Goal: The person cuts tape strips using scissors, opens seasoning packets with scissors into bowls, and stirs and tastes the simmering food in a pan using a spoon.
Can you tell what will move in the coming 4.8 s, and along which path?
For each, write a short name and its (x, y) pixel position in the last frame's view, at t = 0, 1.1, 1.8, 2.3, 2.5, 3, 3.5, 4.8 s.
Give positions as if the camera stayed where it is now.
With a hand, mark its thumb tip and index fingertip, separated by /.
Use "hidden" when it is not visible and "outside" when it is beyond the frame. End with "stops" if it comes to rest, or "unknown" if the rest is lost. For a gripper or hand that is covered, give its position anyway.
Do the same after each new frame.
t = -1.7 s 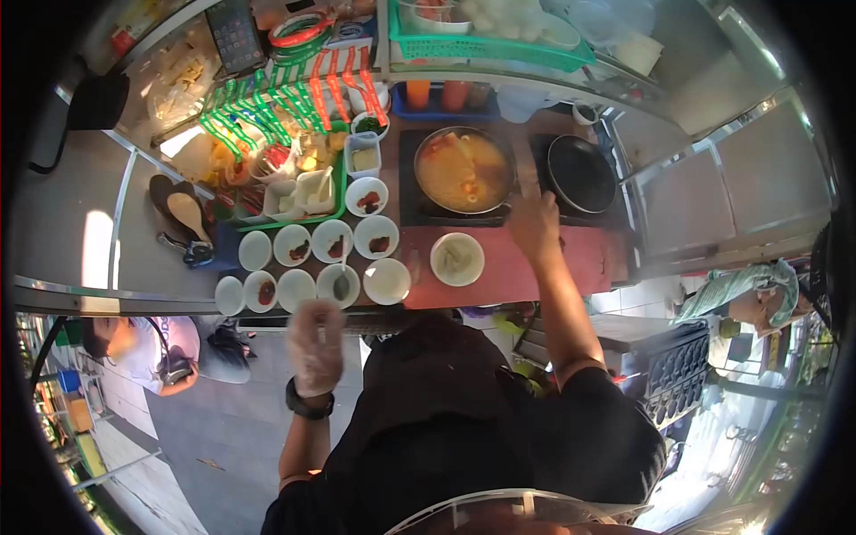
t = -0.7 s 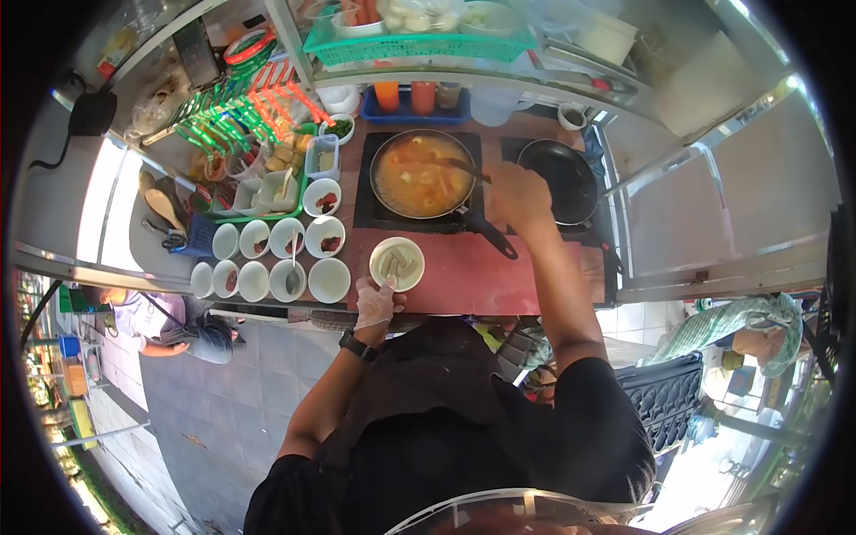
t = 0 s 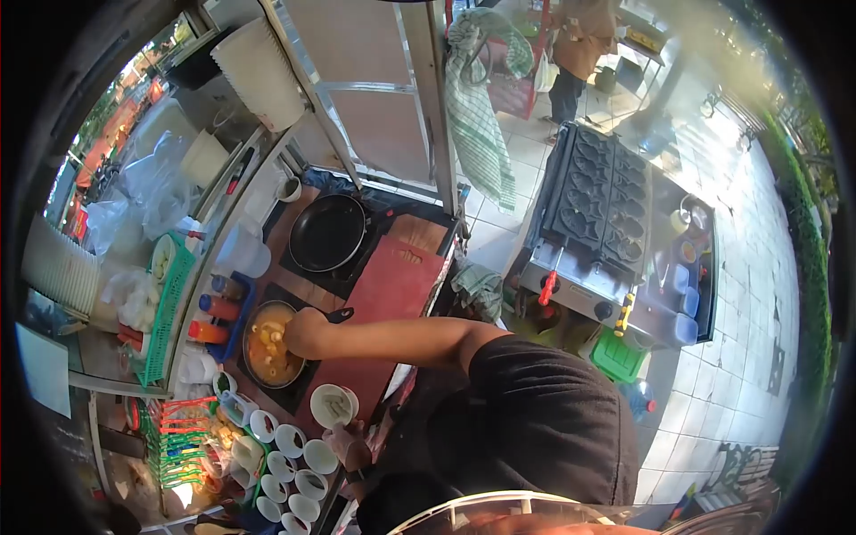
dark wooden cooking spoon: hidden (289, 338) (286, 349) (278, 343) (265, 343) (270, 316) hidden hidden
white paper bowl: (333, 405) (334, 401) (337, 401) (340, 401) (333, 402) (266, 384) (243, 338) (333, 387)
left hand: (345, 423)/(335, 421) (337, 416)/(346, 419) (344, 420)/(351, 423) (338, 421)/(346, 414) (328, 421)/(339, 413) (262, 403)/(267, 404) (241, 357)/(236, 354) (355, 391)/(302, 381)
right hand: (295, 346)/(300, 343) (306, 354)/(301, 343) (309, 343)/(301, 340) (284, 336)/(280, 335) (270, 333)/(267, 331) (277, 314)/(278, 312) (297, 307)/(294, 300) (298, 321)/(296, 319)

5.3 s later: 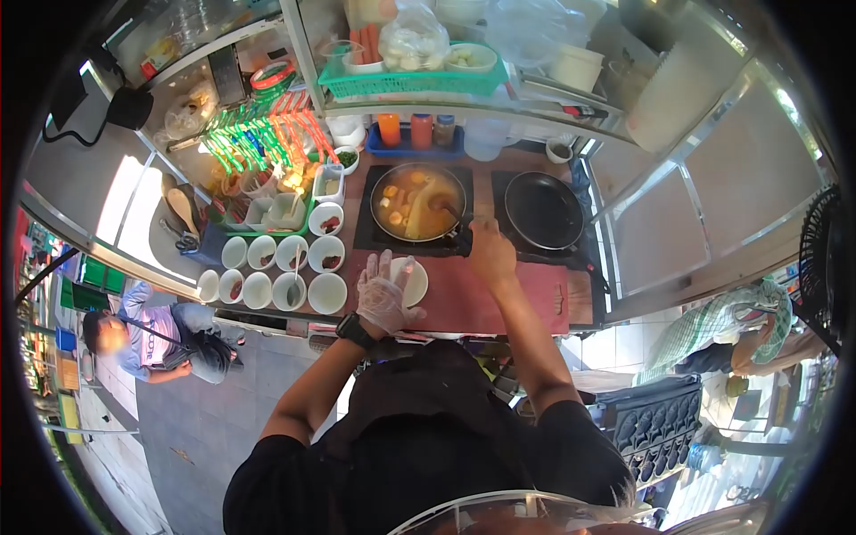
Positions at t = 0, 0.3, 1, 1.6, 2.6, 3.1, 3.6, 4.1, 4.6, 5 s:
clear plastic bag of white food balls: (413, 39) (413, 39) (413, 39) (413, 39) (413, 39) (413, 39) (412, 30) (398, 24) (415, 37) (410, 33)
left hand: (422, 315)/(410, 260) (428, 329)/(418, 284) (423, 343)/(427, 320) (444, 344)/(448, 327) (380, 330)/(379, 316) (318, 332)/(315, 320) (309, 340)/(309, 328) (327, 328)/(324, 315) (351, 323)/(349, 310) (352, 321)/(349, 309)
right hand: (477, 239)/(474, 230) (473, 251)/(472, 245) (499, 227)/(503, 215) (590, 117)/(579, 99) (492, 108)/(492, 83) (414, 40)/(428, 29) (383, 48)/(432, 20) (383, 47)/(409, 7) (383, 34)/(393, 29) (398, 1)/outside

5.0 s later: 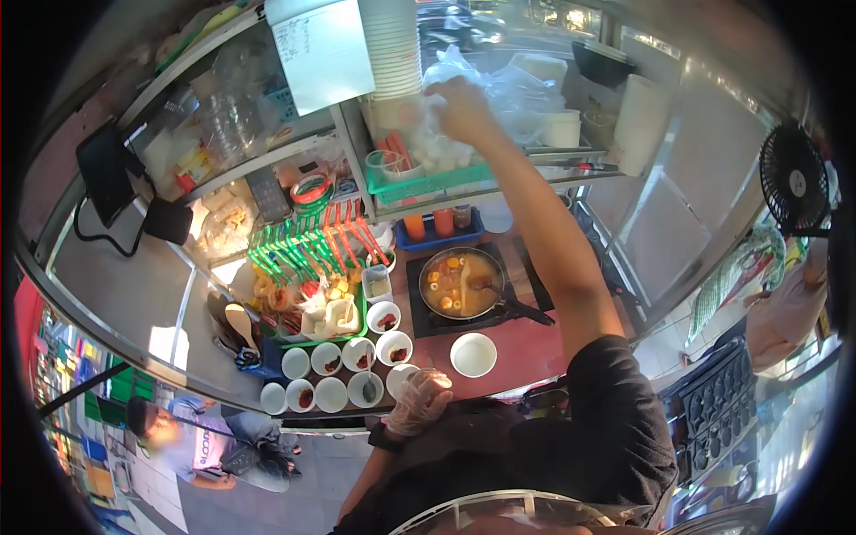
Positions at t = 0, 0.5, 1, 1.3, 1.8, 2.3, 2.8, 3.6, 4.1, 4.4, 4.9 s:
left hand: (450, 393)/(445, 384) (445, 402)/(440, 395) (407, 425)/(402, 420) (374, 443)/(367, 436) (353, 436)/(348, 430) (367, 428)/(360, 422) (361, 425)/(356, 418) stops
right hand: (425, 110)/(430, 103) (438, 123)/(443, 116) (261, 227)/(292, 174) (247, 207)/(272, 163) (261, 227)/(273, 185) (255, 89)/(261, 92) (251, 80)/(251, 77) (253, 79)/(247, 71) (240, 92)/(242, 79) (236, 98)/(227, 95) (217, 86)/(215, 81)

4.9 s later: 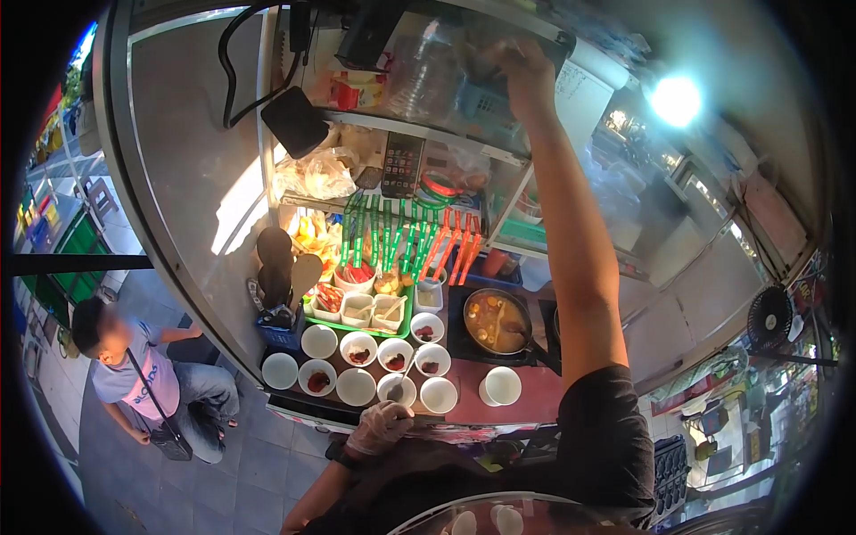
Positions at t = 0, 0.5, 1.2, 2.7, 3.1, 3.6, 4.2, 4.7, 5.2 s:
dark wooden cooking spoon: (523, 334) (523, 334) (523, 334) (523, 334) (523, 334) (523, 334) (513, 303) (525, 322) (536, 331)
right hand: (490, 53)/(489, 48) (497, 108)/(490, 97) (464, 67)/(470, 56) (510, 84)/(510, 71) unknown

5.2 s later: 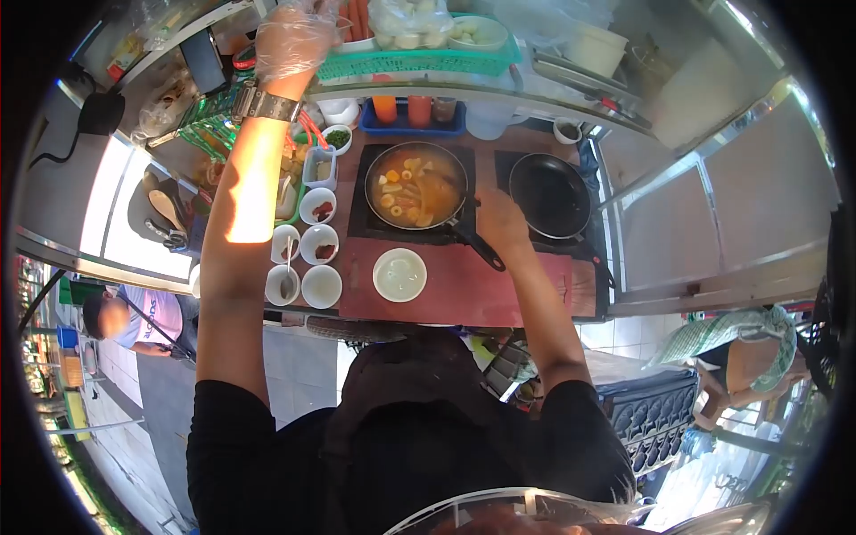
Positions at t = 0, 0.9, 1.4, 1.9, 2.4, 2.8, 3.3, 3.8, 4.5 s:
dark wooden cooking spoon: (465, 197) (469, 183) (472, 174) (462, 170) (465, 186) (472, 183) (460, 218) stops
small clear plastic spoon: hidden hidden (365, 193) hidden hidden hidden (336, 221) (275, 287) hidden
left hand: (339, 2)/outside (352, 148)/(363, 149) (358, 157)/(364, 153) (377, 139)/(383, 138) (396, 140)/(397, 139) (388, 142)/(391, 140) (337, 178)/(346, 177) (284, 244)/(300, 244) outside
right hand: (486, 207)/(483, 201) (433, 181)/(428, 173) (489, 190)/(486, 184) (508, 212)/(501, 191) (501, 220)/(497, 199) (508, 227)/(504, 208) (475, 254)/(474, 237) outside outside

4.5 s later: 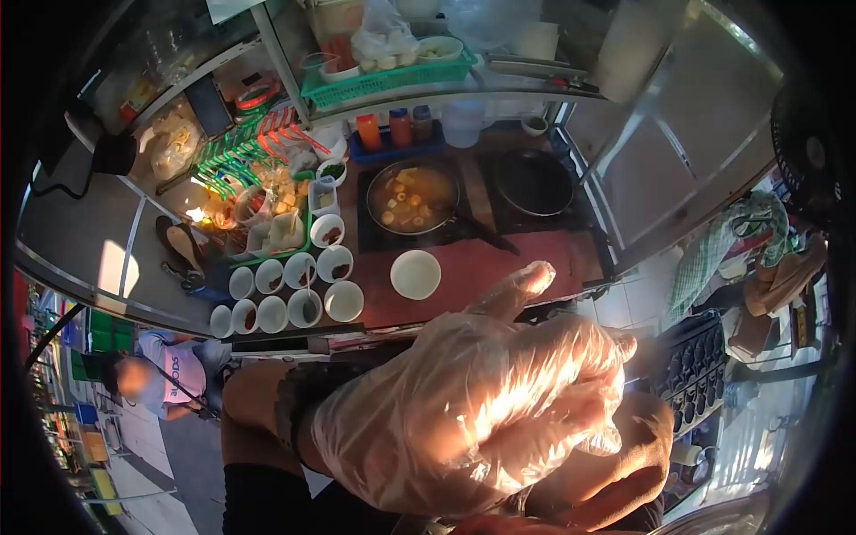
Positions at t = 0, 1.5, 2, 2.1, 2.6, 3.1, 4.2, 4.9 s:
dark wooden cooking spoon: (461, 217) (461, 217) (415, 183) (414, 191) (448, 179) (449, 180) (488, 198) (428, 190)
left hand: (576, 396)/(599, 379) (320, 78)/(332, 53) (438, 342)/(435, 344) (458, 343)/(456, 341) (497, 237)/(504, 242) (494, 253)/(501, 260) (439, 305)/(441, 295) (440, 322)/(437, 314)
right hand: outside/(563, 525) (471, 231)/(471, 215) (433, 181)/(426, 172) (432, 184)/(422, 175) (479, 184)/(471, 176) (473, 192)/(470, 182) (484, 245)/(497, 241) (442, 187)/(432, 180)

